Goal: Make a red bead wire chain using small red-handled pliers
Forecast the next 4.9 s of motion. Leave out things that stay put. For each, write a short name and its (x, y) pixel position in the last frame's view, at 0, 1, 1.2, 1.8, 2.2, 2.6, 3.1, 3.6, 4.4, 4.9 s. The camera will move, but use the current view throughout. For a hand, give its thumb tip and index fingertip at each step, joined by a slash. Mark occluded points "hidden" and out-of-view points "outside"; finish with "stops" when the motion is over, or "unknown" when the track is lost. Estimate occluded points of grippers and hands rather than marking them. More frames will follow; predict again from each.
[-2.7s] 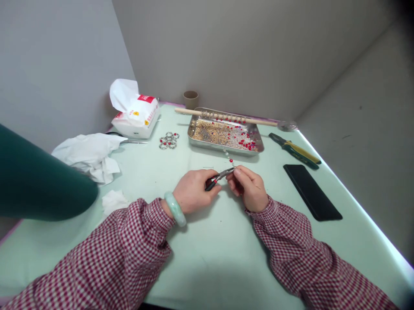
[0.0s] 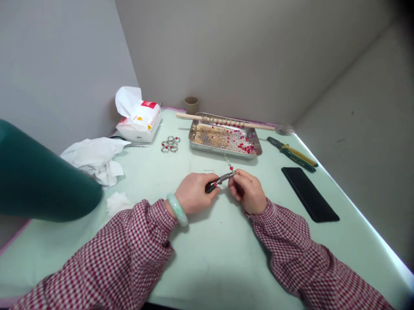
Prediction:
left hand: (220, 189)/(217, 191) (221, 186)/(220, 179) (221, 185)/(221, 180) (220, 185)/(221, 183) (220, 188)/(223, 185) (220, 188)/(222, 187) (219, 185)/(219, 180) (217, 186)/(218, 186) stops
right hand: (233, 174)/(231, 184) (233, 173)/(228, 180) (233, 173)/(227, 180) (233, 172)/(227, 177) (234, 172)/(226, 179) (234, 171)/(228, 181) (233, 171)/(225, 178) (233, 171)/(227, 180) (235, 170)/(228, 177) (236, 171)/(229, 176)

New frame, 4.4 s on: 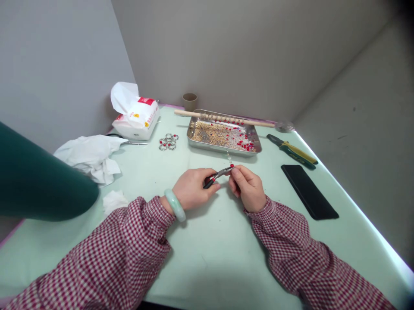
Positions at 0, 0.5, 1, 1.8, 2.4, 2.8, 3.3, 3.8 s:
right hand: (234, 169)/(227, 175) (235, 169)/(227, 174) (235, 169)/(229, 169) stops

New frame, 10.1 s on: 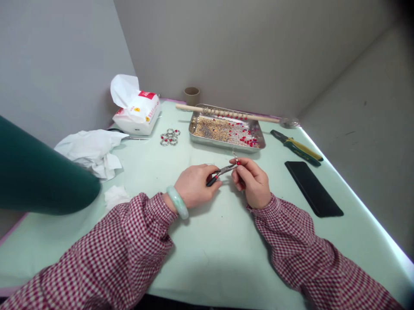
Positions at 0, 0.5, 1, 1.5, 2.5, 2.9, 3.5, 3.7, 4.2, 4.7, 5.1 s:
left hand: (221, 183)/(217, 183) (221, 182)/(216, 183) (221, 183)/(216, 185) (221, 184)/(216, 186) (220, 184)/(218, 186) (223, 184)/(216, 186) (226, 184)/(218, 186) (227, 185)/(219, 187) (228, 185)/(222, 186) (225, 184)/(223, 177) (227, 184)/(223, 181)

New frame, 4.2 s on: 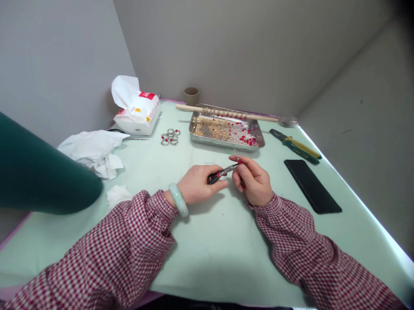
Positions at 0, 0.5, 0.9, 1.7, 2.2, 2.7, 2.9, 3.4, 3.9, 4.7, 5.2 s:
left hand: (228, 183)/(222, 184) (225, 182)/(223, 175) (227, 182)/(223, 180) (225, 179)/(222, 170) (224, 179)/(224, 171) (223, 181)/(225, 179) (220, 179)/(220, 176) (220, 178)/(219, 178) stops
right hand: (239, 166)/(231, 157) (238, 167)/(231, 156) (239, 168)/(231, 155) (236, 169)/(232, 152) (237, 169)/(233, 151) (238, 168)/(231, 154) (236, 167)/(229, 156) (234, 168)/(227, 157) (233, 168)/(226, 158) (232, 168)/(225, 160) (233, 168)/(228, 171)

